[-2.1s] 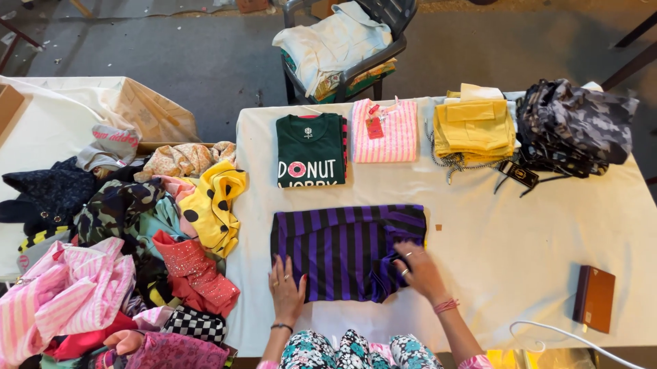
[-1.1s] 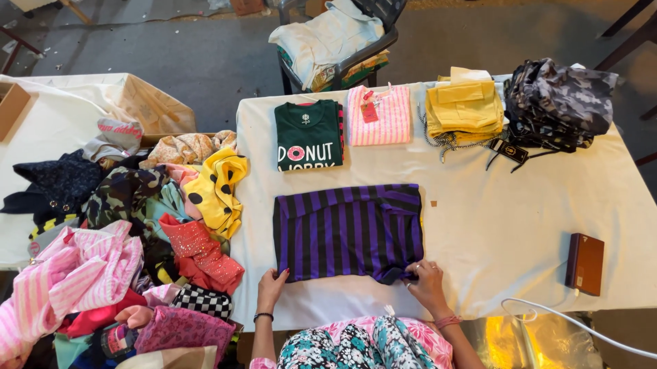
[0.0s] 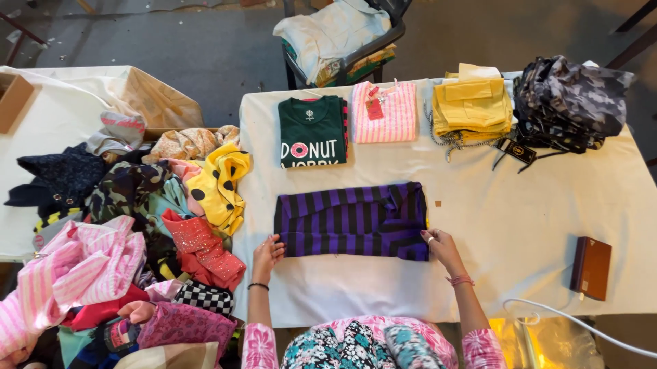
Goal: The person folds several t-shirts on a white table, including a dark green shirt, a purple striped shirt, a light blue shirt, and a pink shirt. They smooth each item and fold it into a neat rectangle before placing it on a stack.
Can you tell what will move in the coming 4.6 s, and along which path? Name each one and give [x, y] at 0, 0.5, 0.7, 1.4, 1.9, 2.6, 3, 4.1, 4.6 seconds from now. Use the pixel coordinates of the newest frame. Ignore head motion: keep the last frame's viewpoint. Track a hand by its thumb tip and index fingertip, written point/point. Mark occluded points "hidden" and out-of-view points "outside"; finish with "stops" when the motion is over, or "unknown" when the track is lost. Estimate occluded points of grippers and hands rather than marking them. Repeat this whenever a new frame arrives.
purple and black striped t-shirt: [351, 221] [352, 220] [352, 221] [351, 222] [350, 220] [350, 223] [350, 223] [376, 218] [382, 218]
left hand: [270, 236]/[277, 237] [289, 250]/[276, 242] [289, 249]/[275, 240] [320, 252]/[300, 235] [319, 252]/[299, 235] [319, 252]/[300, 235] [304, 244]/[288, 236] [361, 203]/[345, 198] [414, 216]/[403, 204]
right hand: [425, 236]/[421, 237] [422, 243]/[429, 233] [422, 238]/[433, 226] [406, 197]/[397, 187] [421, 214]/[417, 208] [385, 209]/[390, 210] [392, 220]/[399, 195] [412, 205]/[409, 198] [419, 202]/[410, 198]

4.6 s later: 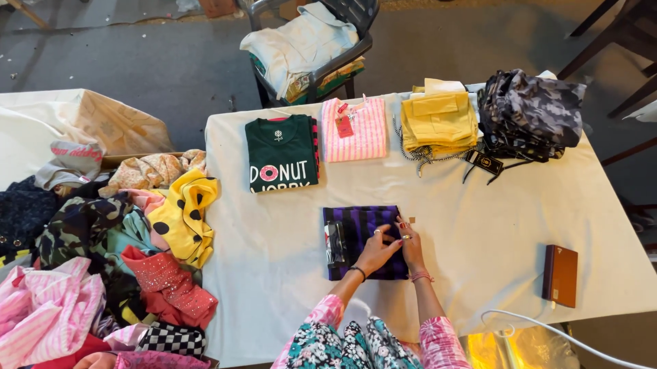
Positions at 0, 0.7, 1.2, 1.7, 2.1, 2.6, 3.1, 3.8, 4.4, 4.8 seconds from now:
purple and black striped t-shirt: [364, 242] [363, 242] [369, 248] [379, 262] [347, 283] [341, 270] [342, 265] [289, 163] [285, 153] [285, 153]
left hand: [397, 239]/[385, 226] [391, 292]/[391, 257] [396, 279]/[397, 260] [367, 289]/[372, 277] [308, 261]/[316, 255] [309, 258]/[302, 252] [318, 262]/[315, 243] [263, 171]/[260, 154] [278, 190]/[251, 177] [279, 212]/[255, 203]
right hand: [401, 224]/[391, 219] [412, 237]/[415, 225] [388, 216]/[399, 200] [414, 239]/[410, 225] [381, 256]/[375, 248] [364, 243]/[375, 241] [372, 246]/[364, 239] [319, 158]/[319, 144] [339, 214]/[340, 196] [344, 236]/[343, 218]

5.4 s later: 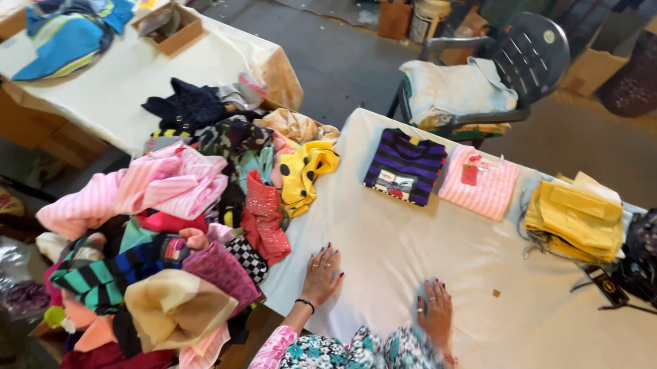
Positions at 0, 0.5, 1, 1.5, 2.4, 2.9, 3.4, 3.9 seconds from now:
mint green printed t-shirt: [135, 235] [135, 235] [135, 235] [135, 235] [133, 246] [136, 242] [120, 229] [332, 268]
blue and black striped shirt: [149, 256] [149, 256] [149, 256] [151, 268] [145, 274] [275, 248] stops
left hand: [341, 272]/[336, 249] [252, 253]/[235, 242] [224, 213]/[208, 203] [193, 243]/[187, 247] [170, 229]/[170, 235] [159, 230]/[136, 239] [199, 263]/[198, 255] [400, 284]/[409, 279]
right hand: [422, 297]/[428, 280] [423, 300]/[429, 282] [424, 300]/[429, 283] [423, 302]/[430, 285] [414, 315]/[425, 299] [413, 315]/[425, 300] [412, 313]/[423, 297] [408, 308]/[421, 297]

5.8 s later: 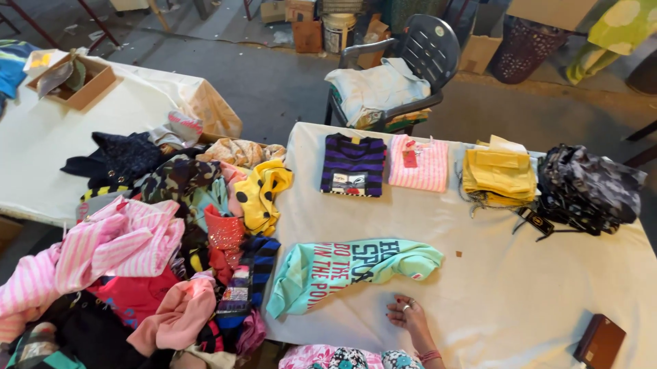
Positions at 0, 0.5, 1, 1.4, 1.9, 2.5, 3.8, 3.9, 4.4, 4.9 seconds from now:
mint green printed t-shirt: [349, 269] [349, 263] [385, 281] [365, 258] [364, 257] [402, 279] [400, 254] [408, 242] [450, 197] [387, 236]
left hand: [196, 348]/[169, 344] [322, 292]/[304, 272] [302, 269]/[304, 261] [336, 289]/[323, 268] [354, 318]/[345, 290] [309, 267]/[315, 249] [325, 262]/[323, 253] [325, 222]/[326, 216] [310, 204]/[316, 195] [297, 287]/[300, 283]
right hand: [402, 302]/[398, 295] [418, 269]/[417, 265] [483, 272]/[476, 266] [441, 293]/[440, 286] [407, 287]/[409, 279] [498, 277]/[492, 276] [474, 278]/[471, 276] [499, 251]/[499, 245] [581, 262]/[582, 246] [478, 319]/[476, 310]

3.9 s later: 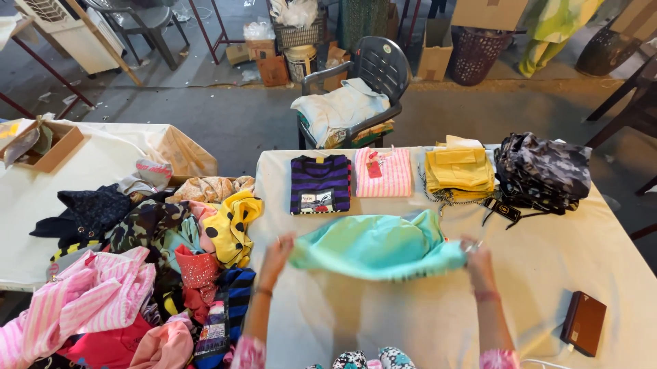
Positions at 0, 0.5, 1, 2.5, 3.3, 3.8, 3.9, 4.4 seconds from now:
mint green printed t-shirt: [377, 248] [395, 198] [359, 246] [361, 274] [360, 273] [361, 275] [362, 275] [362, 257]
left hand: [292, 241]/[293, 235] [262, 226]/[267, 216] [276, 311]/[280, 306] [266, 337]/[260, 334] [264, 334]/[254, 335] [262, 341]/[269, 333] [257, 324]/[266, 319] [267, 300]/[265, 291]
right hand: [463, 242]/[463, 237] [523, 241]/[520, 226] [456, 313]/[454, 304] [463, 310]/[468, 315] [460, 319]/[473, 317] [468, 324]/[455, 319] [471, 321]/[456, 312] [464, 305]/[459, 294]

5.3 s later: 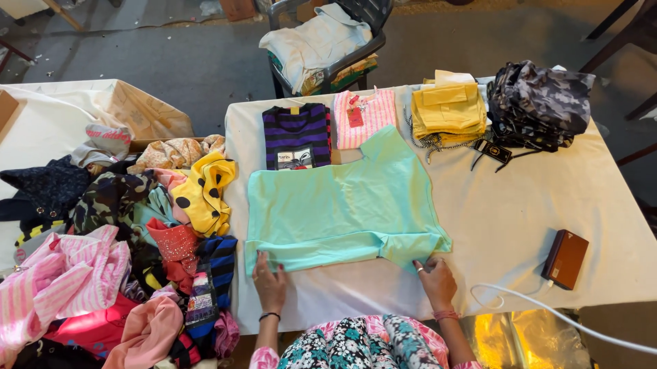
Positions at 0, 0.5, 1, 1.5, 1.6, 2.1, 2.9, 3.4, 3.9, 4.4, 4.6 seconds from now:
mint green printed t-shirt: [347, 212] [342, 212] [342, 210] [343, 212] [342, 213] [343, 213] [341, 212] [339, 210] [333, 214] [332, 213] [339, 214]
left hand: [278, 266]/[265, 252] [282, 268]/[272, 252] [282, 266]/[270, 250] [324, 264]/[309, 242] [302, 260]/[284, 240] [276, 253]/[282, 240] [331, 253]/[316, 231] [298, 242]/[283, 226] [301, 247]/[286, 232] [292, 224]/[273, 210] [268, 189]/[261, 167]
right hand: [417, 261]/[429, 266] [431, 218]/[422, 218] [413, 243]/[431, 223] [381, 261]/[384, 235] [397, 253]/[404, 230] [407, 249]/[417, 229] [408, 247]/[418, 227] [409, 231]/[416, 219] [375, 153]/[367, 135] [393, 154]/[388, 151] [395, 166]/[390, 163]

